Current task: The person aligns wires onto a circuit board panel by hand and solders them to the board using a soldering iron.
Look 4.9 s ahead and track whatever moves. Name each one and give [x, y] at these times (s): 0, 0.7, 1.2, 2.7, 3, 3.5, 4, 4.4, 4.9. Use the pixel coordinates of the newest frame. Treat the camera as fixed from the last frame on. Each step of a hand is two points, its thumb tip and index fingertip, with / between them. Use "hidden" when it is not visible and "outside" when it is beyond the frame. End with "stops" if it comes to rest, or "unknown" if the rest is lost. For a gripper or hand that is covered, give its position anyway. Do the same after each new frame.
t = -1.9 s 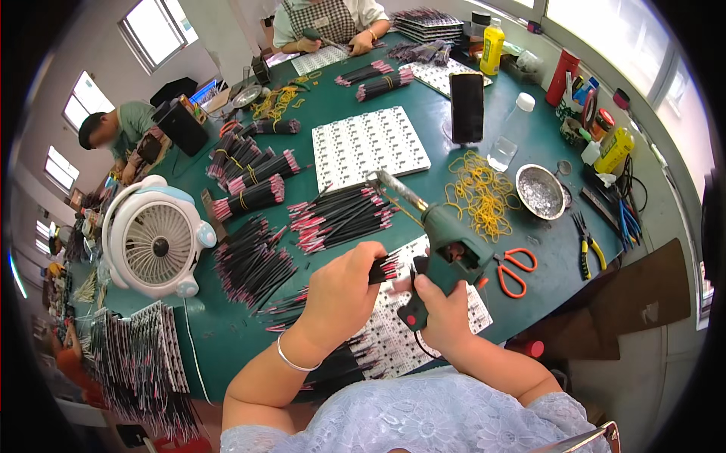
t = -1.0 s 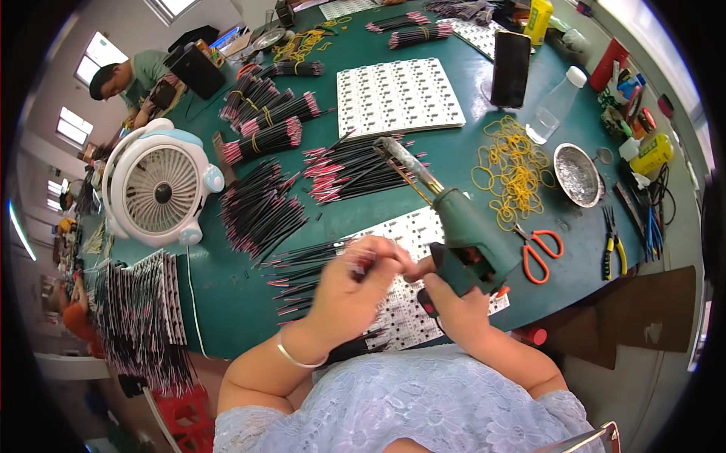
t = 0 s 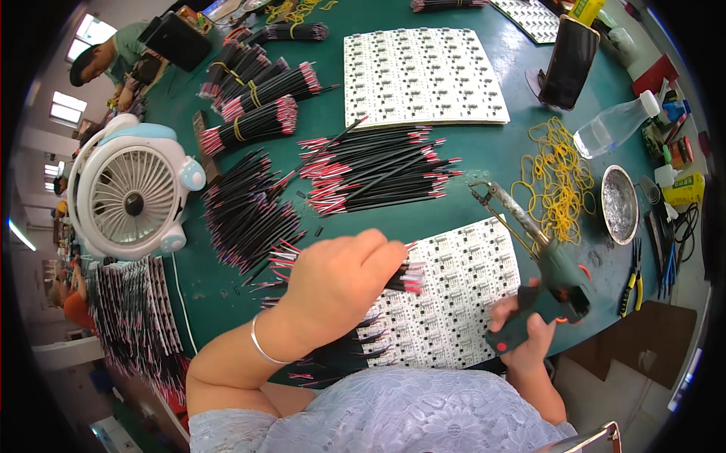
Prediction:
green soldering gun: [554, 266] [509, 320] [496, 323] [500, 327] [493, 325] [511, 322] [496, 327] [511, 329] [536, 323]
handful of black wires with red and white tips: [352, 270] [338, 273] [340, 276] [339, 274] [338, 274] [339, 274] [339, 273] [339, 273] [310, 288]
left hand: [382, 270]/[395, 254] [371, 279]/[384, 266] [375, 279]/[388, 267] [374, 279]/[389, 268] [375, 280]/[389, 268] [375, 279]/[388, 269] [372, 279]/[389, 272] [375, 279]/[388, 272] [349, 293]/[373, 270]
right hand: [534, 318]/[531, 279] [486, 350]/[488, 328] [481, 349]/[484, 325] [481, 358]/[482, 337] [477, 356]/[481, 329] [484, 352]/[486, 335] [479, 356]/[487, 325] [479, 362]/[491, 326] [514, 356]/[519, 313]

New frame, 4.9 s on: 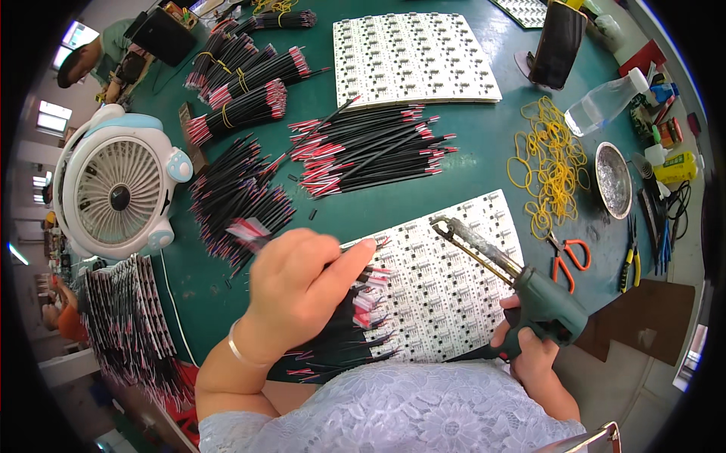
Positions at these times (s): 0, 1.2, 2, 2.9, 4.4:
green soldering gun: [539, 297] [494, 319] [510, 319] [494, 323] [549, 297]
handful of black wires with red and white tips: [304, 272] [333, 287] [335, 288] [334, 281] [322, 282]
left hand: [345, 276]/[369, 248] [375, 281]/[387, 267] [378, 280]/[390, 266] [373, 284]/[389, 267] [353, 285]/[374, 273]
right hand: [520, 332]/[520, 289] [486, 344]/[496, 309] [484, 350]/[508, 307] [485, 346]/[488, 321] [536, 333]/[532, 292]

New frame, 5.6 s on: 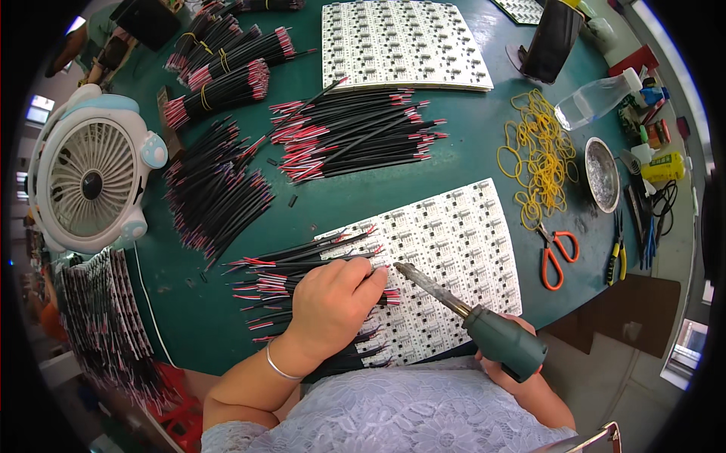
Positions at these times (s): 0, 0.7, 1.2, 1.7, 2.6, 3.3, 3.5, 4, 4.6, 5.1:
green soldering gun: [490, 332] [503, 331] [494, 331] [500, 336] [491, 330] [507, 329] [504, 331] [489, 331] [601, 307] [631, 290]
handful of black wires with red and white tips: [326, 292] [326, 291] [325, 290] [326, 290] [325, 290] [326, 289] [325, 289] [324, 289] [318, 283] [293, 354]
left hand: [371, 287]/[382, 274] [370, 287]/[383, 274] [369, 287]/[383, 277] [367, 288]/[381, 276] [367, 289]/[381, 276] [367, 287]/[382, 276] [365, 287]/[381, 276] [369, 288]/[380, 279] [356, 287]/[372, 273] [330, 326]/[360, 309]
right hand: [482, 354]/[499, 316] [481, 353]/[494, 320] [476, 359]/[483, 330] [484, 357]/[495, 323] [476, 358]/[482, 330] [487, 354]/[492, 318] [485, 356]/[486, 329] [477, 356]/[479, 330] [579, 328]/[587, 294] [607, 302]/[616, 280]

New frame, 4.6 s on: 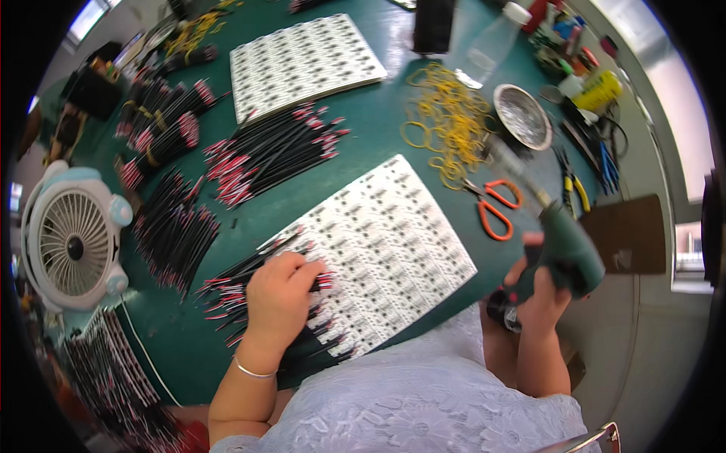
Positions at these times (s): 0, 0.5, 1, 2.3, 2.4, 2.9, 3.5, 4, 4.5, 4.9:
green soldering gun: [561, 240] [594, 215] [475, 309] [454, 314] [455, 315] [460, 319] [465, 324] [457, 321] [486, 318] [487, 310]
handful of black wires with red and white tips: [275, 288] [245, 340] [286, 317] [289, 315] [289, 316] [290, 314] [289, 313] [287, 313] [287, 317] [293, 342]
left hand: [310, 285]/[319, 268] [276, 314]/[290, 288] [323, 300]/[332, 287] [328, 302]/[336, 282] [328, 303]/[336, 282] [325, 305]/[337, 285] [323, 298]/[336, 285] [318, 298]/[334, 285] [317, 299]/[333, 286] [328, 330]/[319, 312]
right hand: [543, 267]/[543, 233] [571, 235]/[575, 211] [462, 341]/[450, 311] [443, 341]/[439, 315] [443, 337]/[441, 313] unknown

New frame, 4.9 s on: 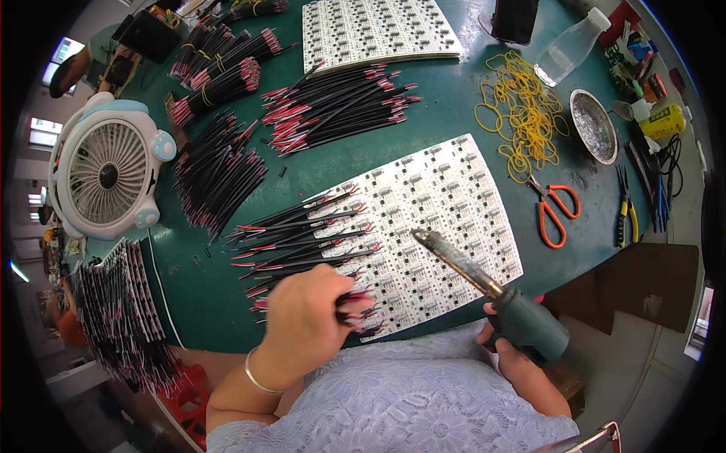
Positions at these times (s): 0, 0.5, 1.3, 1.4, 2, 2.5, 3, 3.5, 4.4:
green soldering gun: [518, 316] [501, 327] [499, 326] [496, 326] [488, 326] [498, 328] [491, 329] [494, 328] [532, 330]
handful of black wires with red and white tips: [315, 308] [323, 298] [324, 301] [323, 300] [325, 298] [324, 297] [325, 297] [323, 294] [317, 302]
left hand: [354, 302]/[349, 281] [358, 292]/[377, 273] [362, 293]/[378, 277] [364, 290]/[379, 274] [368, 286]/[378, 274] [368, 285]/[378, 273] [368, 284]/[379, 274] [360, 283]/[378, 275] [356, 301]/[370, 283]
right hand: [490, 341]/[490, 310] [481, 350]/[480, 328] [479, 348]/[476, 329] [477, 350]/[475, 330] [474, 351]/[476, 321] [477, 353]/[476, 331] [474, 358]/[476, 331] [476, 355]/[474, 337] [510, 364]/[504, 319]

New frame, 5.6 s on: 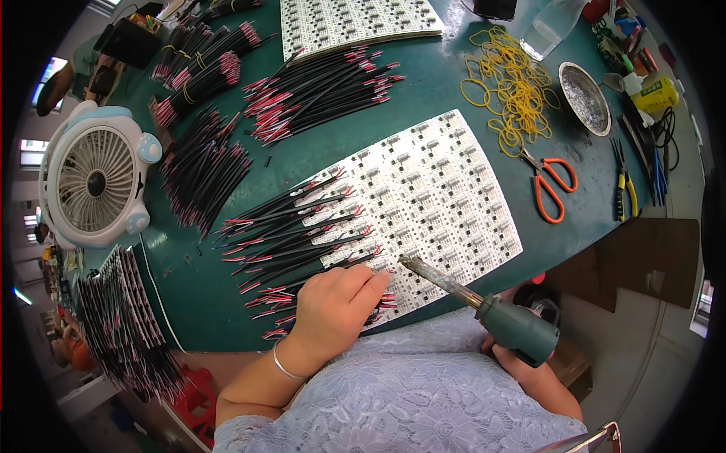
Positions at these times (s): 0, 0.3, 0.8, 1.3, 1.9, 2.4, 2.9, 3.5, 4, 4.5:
green soldering gun: [504, 319] [499, 318] [494, 317] [508, 318] [495, 319] [507, 321] [496, 323] [546, 316] [518, 326] [501, 329]
left hand: [368, 295]/[384, 278] [370, 292]/[385, 274] [374, 293]/[388, 272] [371, 296]/[387, 273] [368, 298]/[387, 276] [367, 294]/[386, 278] [368, 297]/[387, 280] [365, 310]/[383, 286] [375, 312]/[389, 296] [378, 307]/[393, 291]
right hand: [485, 346]/[483, 329] [482, 346]/[482, 326] [480, 346]/[480, 323] [491, 346]/[489, 332] [483, 346]/[482, 327] [487, 350]/[488, 334] [483, 351]/[484, 331] [526, 350]/[513, 309] [497, 357]/[497, 328] [486, 352]/[487, 333]

